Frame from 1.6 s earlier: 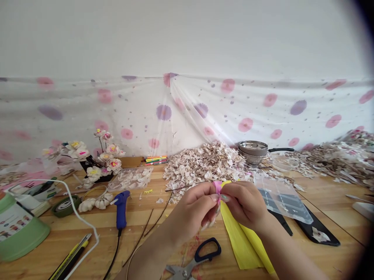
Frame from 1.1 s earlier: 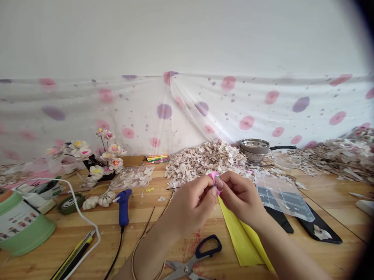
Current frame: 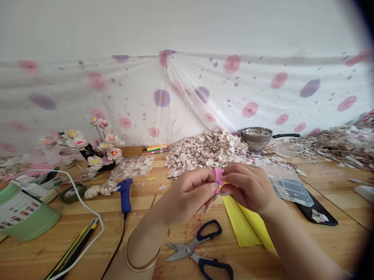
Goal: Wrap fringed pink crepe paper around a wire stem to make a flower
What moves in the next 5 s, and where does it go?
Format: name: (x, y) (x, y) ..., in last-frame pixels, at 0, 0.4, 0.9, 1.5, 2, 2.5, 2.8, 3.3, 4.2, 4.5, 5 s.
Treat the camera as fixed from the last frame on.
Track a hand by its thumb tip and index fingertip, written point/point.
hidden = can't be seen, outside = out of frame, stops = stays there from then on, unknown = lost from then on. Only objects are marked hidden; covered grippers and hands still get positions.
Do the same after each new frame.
fringed pink crepe paper strip: (219, 177) (219, 184) (220, 188) (222, 185) (223, 177) stops
left hand: (217, 186)/(215, 197) (218, 189)/(216, 199) (222, 191)/(216, 201) (223, 191)/(218, 204) (225, 184)/(219, 198) (227, 185)/(221, 200) (226, 183)/(221, 198) (230, 186)/(230, 200) (229, 186)/(226, 199) (229, 186)/(223, 200) (225, 187)/(222, 198)
right hand: (221, 189)/(218, 181) (223, 192)/(217, 188) (228, 198)/(220, 197) (229, 196)/(227, 200) (230, 180)/(230, 191) (227, 173)/(233, 198) (231, 181)/(230, 199) (228, 174)/(235, 203) (233, 175)/(232, 194) (227, 175)/(232, 192) (227, 180)/(228, 188)

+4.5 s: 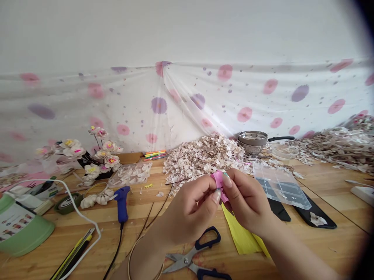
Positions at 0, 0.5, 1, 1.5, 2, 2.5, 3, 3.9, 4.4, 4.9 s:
fringed pink crepe paper strip: (219, 182) (217, 180) (217, 185) (214, 181) (217, 187) (220, 185) (218, 185) (219, 191) stops
left hand: (221, 191)/(216, 206) (218, 192)/(215, 204) (219, 194)/(217, 206) (216, 191)/(214, 204) (218, 196)/(213, 209) (220, 195)/(219, 206) (218, 181)/(214, 199) (217, 186)/(210, 207) stops
right hand: (219, 180)/(225, 198) (219, 186)/(221, 193) (217, 182)/(224, 203) (217, 185)/(223, 200) (217, 183)/(225, 202) (216, 187)/(225, 198) (219, 188)/(218, 194) (221, 199)/(218, 189) (222, 201)/(219, 191) (221, 202)/(220, 194)

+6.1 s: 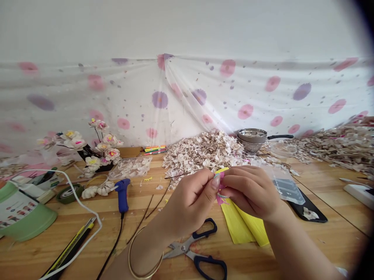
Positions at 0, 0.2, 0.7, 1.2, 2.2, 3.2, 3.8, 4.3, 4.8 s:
fringed pink crepe paper strip: (221, 185) (221, 187) (221, 187) (222, 186) (223, 190) (221, 185) (220, 192) (215, 191) (215, 191)
left hand: (220, 180)/(211, 199) (219, 180)/(210, 200) (220, 179)/(210, 200) (221, 182)/(212, 201) (223, 184)/(212, 204) (218, 182)/(211, 199) (226, 179)/(217, 195) stops
right hand: (222, 192)/(218, 189) (223, 191)/(217, 189) (224, 188)/(217, 190) (228, 190)/(217, 191) (233, 197)/(225, 196) (227, 174)/(235, 200) (220, 190)/(216, 184) (218, 184)/(213, 182) (220, 187)/(216, 186)

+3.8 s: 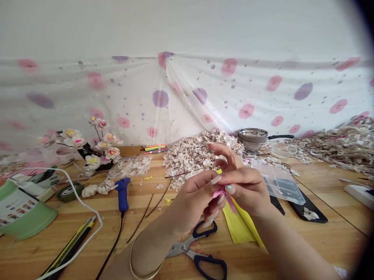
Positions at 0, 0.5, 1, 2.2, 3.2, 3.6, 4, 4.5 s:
left hand: (228, 179)/(218, 195) (227, 179)/(219, 193) (227, 177)/(217, 194) (228, 180)/(220, 196) (220, 182)/(212, 204) (224, 188)/(216, 207) (228, 187)/(218, 207) (227, 185)/(220, 206)
right hand: (222, 190)/(218, 184) (220, 184)/(215, 182) (222, 187)/(218, 186) (224, 190)/(228, 184) (240, 188)/(242, 184) (233, 199)/(225, 190) (231, 192)/(232, 202) (229, 191)/(232, 200)

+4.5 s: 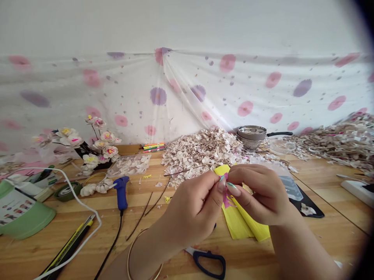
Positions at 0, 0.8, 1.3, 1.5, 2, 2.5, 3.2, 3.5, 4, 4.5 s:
fringed pink crepe paper strip: (226, 191) (226, 188) (225, 190) (226, 186) (223, 186) (221, 187) (215, 187) (221, 193) (230, 193) (233, 190)
left hand: (226, 182)/(218, 203) (224, 178)/(214, 200) (222, 178)/(214, 199) (223, 178)/(214, 199) (223, 178)/(214, 199) (219, 190)/(213, 209) (212, 187)/(215, 206) (224, 190)/(219, 207) (234, 194)/(227, 212) (241, 198)/(228, 221)
right hand: (227, 187)/(230, 197) (229, 181)/(233, 203) (222, 179)/(229, 197) (226, 180)/(230, 199) (224, 187)/(226, 195) (227, 174)/(234, 206) (218, 202)/(218, 189) (224, 198)/(220, 193) (229, 207)/(229, 208) (234, 235)/(227, 220)

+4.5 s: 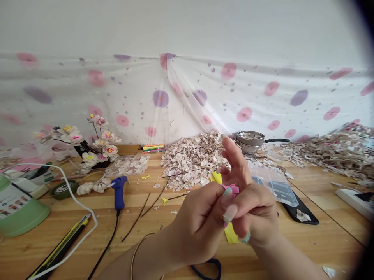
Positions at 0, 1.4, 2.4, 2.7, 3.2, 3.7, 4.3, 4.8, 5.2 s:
fringed pink crepe paper strip: (231, 191) (219, 189) (214, 174) (211, 173) (215, 178) (211, 167) (188, 157) (197, 161) (199, 164)
large piece of dry garlic skin: (303, 216) (303, 216) (303, 216) (303, 216) (303, 216) (303, 216) (303, 216) (308, 220) (323, 244)
left hand: (238, 199)/(225, 221) (218, 177)/(208, 203) (212, 176)/(210, 187) (210, 171)/(206, 189) (214, 175)/(208, 192) (210, 173)/(208, 176) (185, 159)/(183, 170) (194, 162)/(189, 174) (195, 164)/(189, 176)
right hand: (231, 234)/(225, 221) (225, 192)/(217, 192) (218, 171)/(221, 190) (217, 183)/(213, 178) (216, 180)/(214, 185) (209, 164)/(217, 183) (274, 176)/(273, 179) (301, 223)/(301, 214) (313, 231)/(308, 230)

